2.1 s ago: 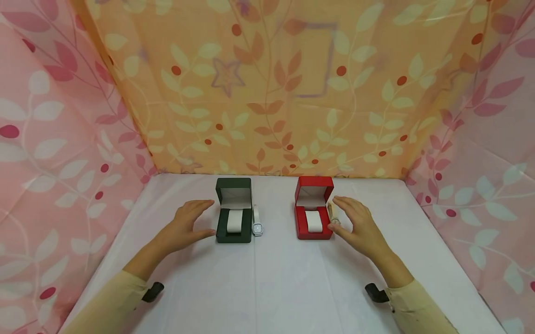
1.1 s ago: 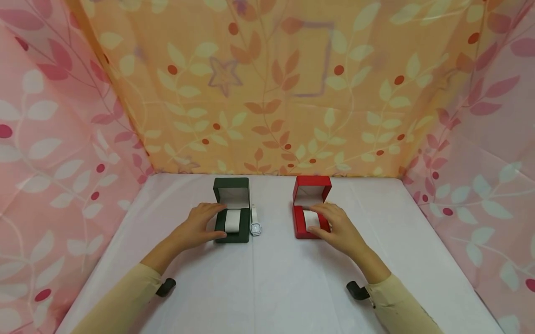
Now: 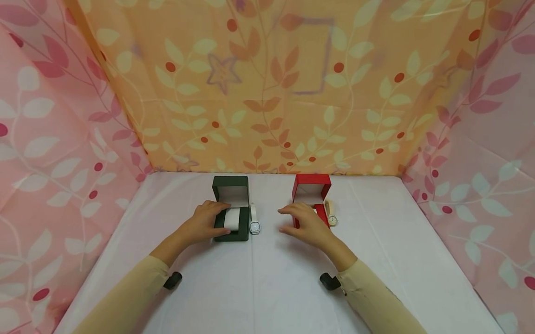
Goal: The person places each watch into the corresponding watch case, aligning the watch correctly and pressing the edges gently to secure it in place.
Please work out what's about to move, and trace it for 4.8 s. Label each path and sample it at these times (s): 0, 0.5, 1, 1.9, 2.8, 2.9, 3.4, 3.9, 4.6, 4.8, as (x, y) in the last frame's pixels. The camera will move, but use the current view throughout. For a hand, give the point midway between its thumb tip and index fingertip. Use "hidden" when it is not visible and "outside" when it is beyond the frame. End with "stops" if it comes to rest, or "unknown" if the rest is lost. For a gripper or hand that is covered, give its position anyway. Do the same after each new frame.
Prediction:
white watch with square face: (255, 226) (255, 226) (255, 226) (255, 226) (253, 227) (254, 228) (255, 226) (261, 220) (272, 220) (275, 221)
right hand: (278, 222) (268, 222) (260, 224) (256, 226) (255, 228) (255, 228) (255, 226) (262, 221) (273, 220) (277, 221)

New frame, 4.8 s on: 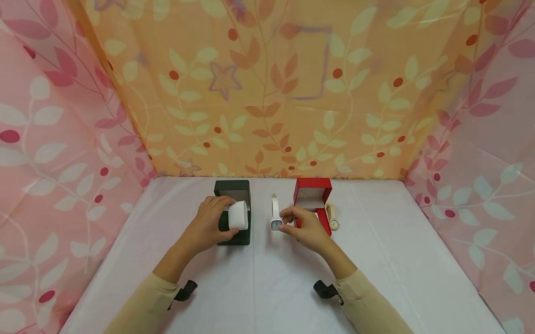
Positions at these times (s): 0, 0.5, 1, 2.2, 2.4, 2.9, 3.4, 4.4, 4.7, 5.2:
white watch with square face: (276, 224) (284, 227) (288, 230) (283, 236) (283, 237) (281, 238) (277, 232) stops
white watch cushion: (238, 216) (243, 223) (253, 231) (267, 235) (268, 236) (269, 236) (268, 232) stops
left hand: (234, 218) (239, 226) (250, 234) (264, 238) (265, 239) (266, 239) (264, 235) stops
right hand: (278, 224) (287, 227) (290, 230) (285, 235) (285, 236) (283, 238) (281, 236) (278, 240) stops

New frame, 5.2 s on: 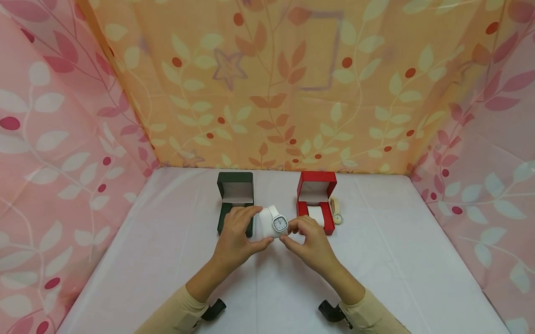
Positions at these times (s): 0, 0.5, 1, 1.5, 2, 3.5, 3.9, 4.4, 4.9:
white watch with square face: (279, 224) (278, 224) (281, 231) (283, 233) (284, 233) (283, 236) (282, 235) stops
white watch cushion: (269, 224) (269, 223) (274, 227) (276, 228) stops
left hand: (266, 226) (266, 225) (269, 230) stops

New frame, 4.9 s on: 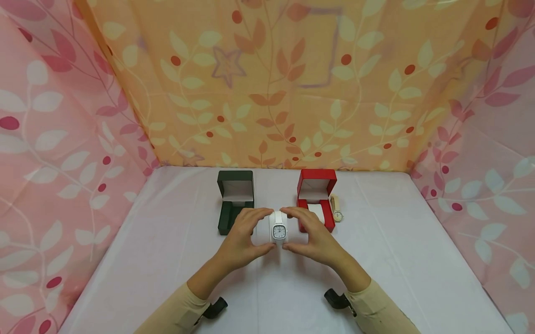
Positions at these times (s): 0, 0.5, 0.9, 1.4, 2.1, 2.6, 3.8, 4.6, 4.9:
white watch with square face: (279, 232) (278, 230) (279, 230) (280, 228) (279, 223) (277, 223) (267, 223) (249, 218) (244, 215)
white watch cushion: (278, 227) (277, 226) (277, 226) (278, 224) (278, 221) (277, 221) (267, 221) (250, 217) (245, 214)
left hand: (273, 231) (272, 229) (272, 229) (273, 227) (273, 226) (272, 225) (261, 225) (243, 221) (238, 217)
right hand: (281, 230) (280, 230) (277, 233) (276, 230) (276, 226) (280, 222) (272, 223) (255, 219) (250, 215)

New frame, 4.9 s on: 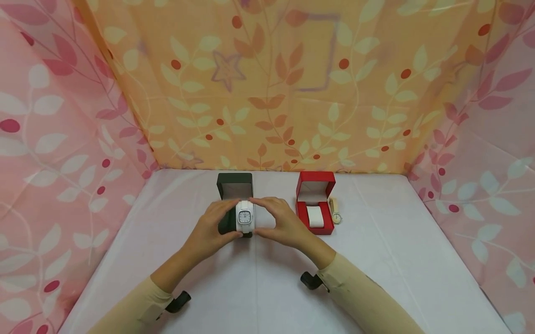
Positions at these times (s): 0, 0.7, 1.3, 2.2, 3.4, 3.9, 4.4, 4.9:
white watch with square face: (244, 217) (236, 211) (235, 208) (234, 209) (235, 213) stops
white watch cushion: (245, 216) (237, 211) (235, 209) (235, 210) (235, 214) stops
left hand: (238, 219) (230, 213) (230, 209) (229, 211) (230, 215) stops
right hand: (250, 217) (242, 211) (240, 208) (238, 210) (239, 214) stops

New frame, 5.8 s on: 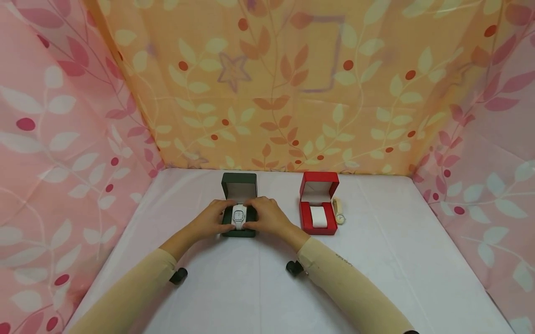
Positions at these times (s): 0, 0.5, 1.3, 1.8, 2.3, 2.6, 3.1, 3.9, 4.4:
left hand: (234, 216) (234, 216) (235, 216) (232, 215) (224, 209) (218, 203) (215, 191) (221, 180) (223, 180)
right hand: (242, 217) (242, 216) (243, 216) (244, 215) (253, 208) (258, 201) (261, 190) (254, 180) (251, 181)

